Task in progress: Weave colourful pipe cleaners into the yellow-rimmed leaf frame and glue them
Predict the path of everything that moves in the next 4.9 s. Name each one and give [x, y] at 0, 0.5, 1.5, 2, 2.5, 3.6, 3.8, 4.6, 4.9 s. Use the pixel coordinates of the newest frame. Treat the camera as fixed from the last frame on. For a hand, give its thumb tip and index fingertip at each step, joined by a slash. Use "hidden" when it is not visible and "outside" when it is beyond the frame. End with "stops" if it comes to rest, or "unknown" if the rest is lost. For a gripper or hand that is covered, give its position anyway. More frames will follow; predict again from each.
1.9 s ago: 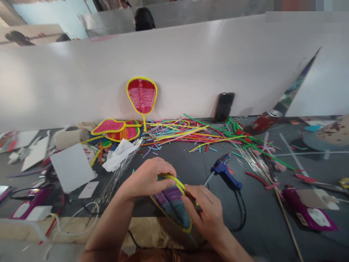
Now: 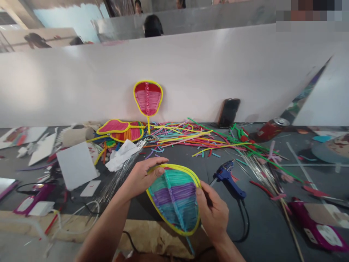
teal and purple woven leaf fan with yellow rim: [174, 198] [174, 203] [175, 204] [175, 201] [175, 201] [175, 199] [175, 199] [175, 209] [176, 208]
left hand: [165, 168]/[168, 161] [179, 176]/[178, 178] [179, 175]/[178, 178] [166, 172]/[173, 166] [169, 170]/[167, 170] [114, 163]/[113, 164] [113, 161]/[116, 151] [176, 186]/[174, 186] [176, 186]/[174, 186]
right hand: [200, 190]/[195, 182] [192, 198]/[187, 190] [185, 190]/[182, 177] [189, 189]/[185, 178] [188, 188]/[184, 178] [193, 186]/[190, 177] [192, 185]/[188, 176] [186, 198]/[179, 193] [189, 198]/[181, 192]

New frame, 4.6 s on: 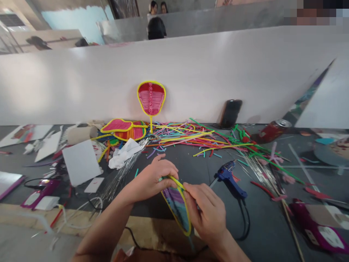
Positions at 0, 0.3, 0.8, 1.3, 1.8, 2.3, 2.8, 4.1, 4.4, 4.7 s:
teal and purple woven leaf fan with yellow rim: [177, 205] [178, 204] [176, 199] [179, 187] [183, 177] [187, 193] [187, 194] [193, 194] [194, 190] [183, 180]
left hand: [178, 183]/[176, 183] [178, 182]/[176, 183] [178, 177]/[180, 165] [179, 176]/[176, 170] [166, 168]/[169, 163] [176, 174]/[182, 165] [179, 171]/[184, 166] [186, 177]/[189, 183] [183, 174]/[183, 181] [167, 164]/[169, 167]
right hand: [188, 195]/[181, 189] [191, 194]/[183, 189] [185, 198]/[183, 186] [186, 186]/[185, 174] [174, 196]/[169, 184] [187, 167]/[181, 163] [190, 167]/[184, 166] [200, 169]/[192, 166] [213, 161]/[209, 152] [221, 165]/[215, 159]

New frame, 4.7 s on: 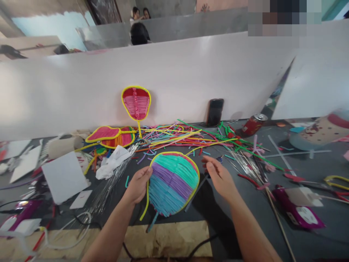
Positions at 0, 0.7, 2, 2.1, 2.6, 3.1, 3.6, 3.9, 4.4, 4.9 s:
teal and purple woven leaf fan with yellow rim: [173, 183] [173, 190] [161, 185] [163, 187] [162, 188] [170, 195] [165, 217] [165, 219] [165, 233] [165, 232]
left hand: [156, 168]/[159, 172] [158, 175]/[163, 175] [147, 188]/[150, 191] [149, 188]/[151, 193] [149, 191]/[152, 193] [130, 205]/[141, 198] [159, 192]/[158, 188] [162, 192]/[165, 190] [167, 194]/[168, 195] [167, 187]/[169, 193]
right hand: [208, 164]/[203, 157] [188, 168]/[183, 161] [160, 214]/[153, 209] [161, 212]/[154, 207] [168, 212]/[164, 202] [199, 187]/[197, 172] [193, 215]/[191, 200] [191, 217]/[188, 205] [181, 192]/[177, 183] [176, 198]/[171, 193]

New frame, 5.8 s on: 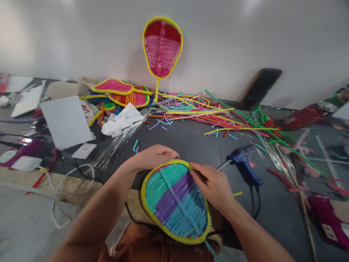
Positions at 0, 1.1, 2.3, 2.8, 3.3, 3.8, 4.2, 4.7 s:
blue hot glue gun: [244, 162] [244, 162] [266, 153] [248, 162] [226, 169] [227, 175] [225, 175] [225, 177]
left hand: [179, 155]/[179, 160] [182, 164]/[186, 155] [181, 161]/[186, 157] [181, 158]/[184, 155] [183, 164]/[186, 160] [185, 165]/[182, 159] stops
right hand: [194, 171]/[187, 165] [195, 170]/[189, 164] [262, 161]/[266, 150] [254, 167]/[237, 173] [229, 175]/[219, 182] [224, 186]/[214, 172] [220, 188]/[212, 168] [220, 186]/[213, 169]

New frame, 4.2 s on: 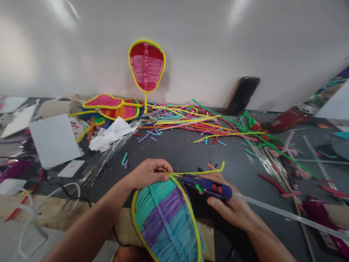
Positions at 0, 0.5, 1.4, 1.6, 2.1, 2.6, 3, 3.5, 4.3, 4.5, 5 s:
teal and purple woven leaf fan with yellow rim: [166, 220] [166, 220] [166, 220] [166, 220] [166, 220] [163, 230] [157, 235] [158, 229] [161, 223] [159, 227] [160, 227]
blue hot glue gun: [211, 187] [211, 189] [213, 187] [214, 187] [236, 189] [236, 160] [236, 167] stops
left hand: [173, 180]/[170, 175] [172, 179]/[169, 174] [171, 179]/[169, 176] [171, 180]/[169, 175] [171, 178]/[169, 174] [168, 183]/[167, 179] [163, 185]/[164, 180] [165, 182]/[166, 178] [166, 174]/[170, 169] [167, 174]/[171, 168] [168, 185]/[172, 173]
right hand: [207, 201]/[199, 180] [207, 199]/[200, 180] [209, 197]/[201, 189] [210, 198]/[202, 185] [226, 194]/[218, 177] [242, 164]/[244, 152] [180, 197]/[170, 184] [184, 191]/[176, 186] [181, 193]/[175, 183] [179, 196]/[171, 187] [178, 194]/[170, 185]

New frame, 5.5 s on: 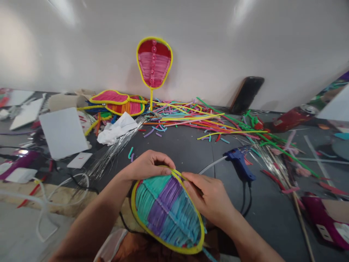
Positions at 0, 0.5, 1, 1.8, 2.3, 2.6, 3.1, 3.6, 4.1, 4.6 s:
left hand: [173, 173]/[174, 171] [173, 171]/[174, 170] [170, 177]/[177, 162] [170, 171]/[177, 164] [169, 170]/[170, 170] [169, 171]/[171, 170] [166, 152]/[164, 135] [151, 136]/[149, 131] [129, 126]/[123, 132] [108, 141]/[109, 131]

